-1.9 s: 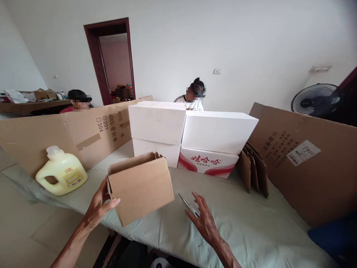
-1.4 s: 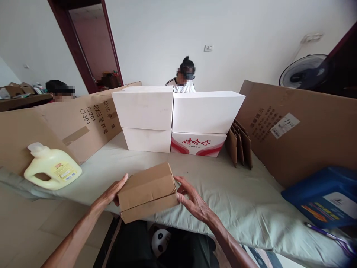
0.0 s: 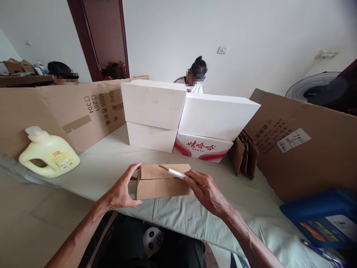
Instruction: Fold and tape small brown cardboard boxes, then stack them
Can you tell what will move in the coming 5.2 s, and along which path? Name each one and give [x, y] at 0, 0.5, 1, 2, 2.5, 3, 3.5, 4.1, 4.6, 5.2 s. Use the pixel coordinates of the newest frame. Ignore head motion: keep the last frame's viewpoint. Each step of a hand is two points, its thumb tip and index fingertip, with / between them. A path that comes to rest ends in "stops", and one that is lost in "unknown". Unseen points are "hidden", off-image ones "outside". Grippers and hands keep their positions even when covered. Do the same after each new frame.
small brown cardboard box: [163, 182] [162, 182] [161, 182] [161, 185] [161, 185] [161, 185] [157, 186] [153, 185] [152, 184] [151, 181]
white utility knife: [175, 173] [164, 180] [160, 176] [161, 172] [160, 174] [160, 175] [164, 172] [207, 185] [219, 209] [219, 209]
left hand: [140, 198]/[142, 162] [141, 199]/[143, 163] [140, 198]/[142, 161] [139, 201]/[141, 162] [139, 201]/[141, 161] [139, 201]/[141, 162] [134, 198]/[138, 164] [134, 198]/[134, 164] [128, 186]/[129, 166] [131, 172]/[133, 162]
right hand: [185, 176]/[184, 183] [174, 178]/[175, 185] [169, 173]/[181, 181] [170, 171]/[168, 170] [169, 175]/[165, 175] [167, 174]/[166, 176] [171, 169]/[176, 173] [213, 185]/[209, 185] [190, 189]/[188, 179] [176, 193]/[178, 195]

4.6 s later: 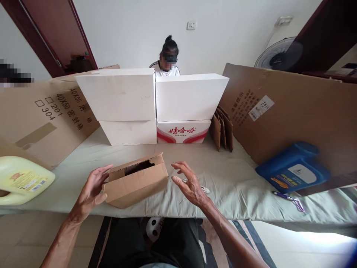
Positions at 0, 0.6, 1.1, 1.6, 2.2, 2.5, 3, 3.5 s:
small brown cardboard box: [136, 181] [132, 179] [135, 180] [136, 180] [137, 179] [138, 177] [140, 170] [142, 173]
left hand: [106, 191]/[106, 169] [109, 175]/[112, 164] [121, 187]/[124, 167] [117, 181]/[120, 170] [107, 208]/[108, 168] [114, 195]/[105, 164] [121, 167]/[98, 147] [119, 163]/[115, 157]
right hand: [172, 176]/[170, 167] [158, 184]/[161, 185] [154, 191]/[150, 182] [154, 191]/[159, 178] [158, 188]/[169, 172] [159, 184]/[168, 169] [159, 172]/[159, 169] [167, 162]/[165, 163]

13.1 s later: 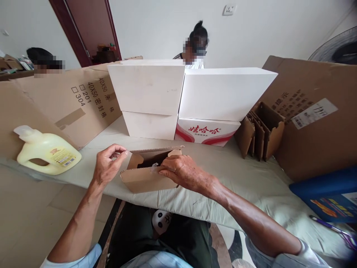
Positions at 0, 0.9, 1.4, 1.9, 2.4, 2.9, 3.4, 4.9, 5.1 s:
scrap of clear tape: [155, 168] [148, 174] [134, 188] [121, 183] [141, 188] [139, 200] [139, 199] [139, 206] hidden
left hand: [129, 153]/[128, 154] [145, 176]/[152, 183] [131, 189]/[136, 196] [121, 183]/[116, 179] [138, 192]/[139, 190] [138, 193]/[138, 193] [134, 202]/[139, 195] [136, 203]/[135, 209] [121, 199]/[122, 199]
right hand: [161, 170]/[164, 174] [159, 171]/[168, 177] [161, 166]/[171, 173] [160, 165]/[160, 162] [139, 191]/[141, 195] [139, 208]/[139, 217] [142, 200]/[141, 208] [140, 209]/[147, 210] [139, 209]/[149, 213]

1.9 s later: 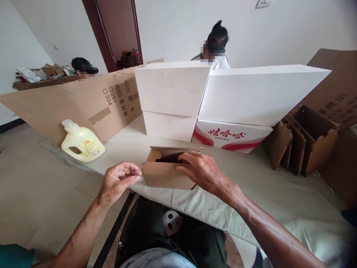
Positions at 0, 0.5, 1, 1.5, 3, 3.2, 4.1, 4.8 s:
scrap of clear tape: [141, 177] [158, 185] [156, 195] [156, 194] [155, 201] hidden hidden hidden
left hand: [142, 176]/[138, 172] [157, 186]/[158, 185] [156, 188]/[156, 188] [153, 196]/[158, 189] [154, 197]/[152, 203] [139, 191]/[139, 192] [116, 204]/[112, 209] [137, 173]/[138, 159]
right hand: [178, 165]/[178, 162] [158, 186]/[159, 191] [158, 201]/[156, 210] [160, 195]/[158, 202] [158, 202]/[164, 205] [158, 203]/[166, 209] [182, 190]/[186, 199] [199, 167]/[200, 161]

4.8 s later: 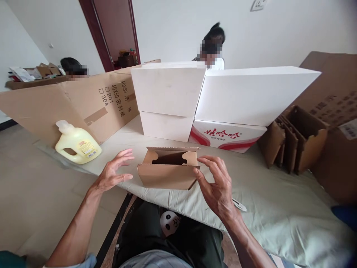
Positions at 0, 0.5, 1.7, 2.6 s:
small brown cardboard box: [169, 168] [173, 171] [171, 173] [171, 179]
left hand: [133, 174]/[135, 159] [144, 178]/[154, 155] [149, 181]/[157, 158] [147, 186]/[161, 167]
right hand: [196, 167]/[196, 161] [194, 171]/[193, 170] [192, 193]/[200, 153] [192, 191]/[183, 173]

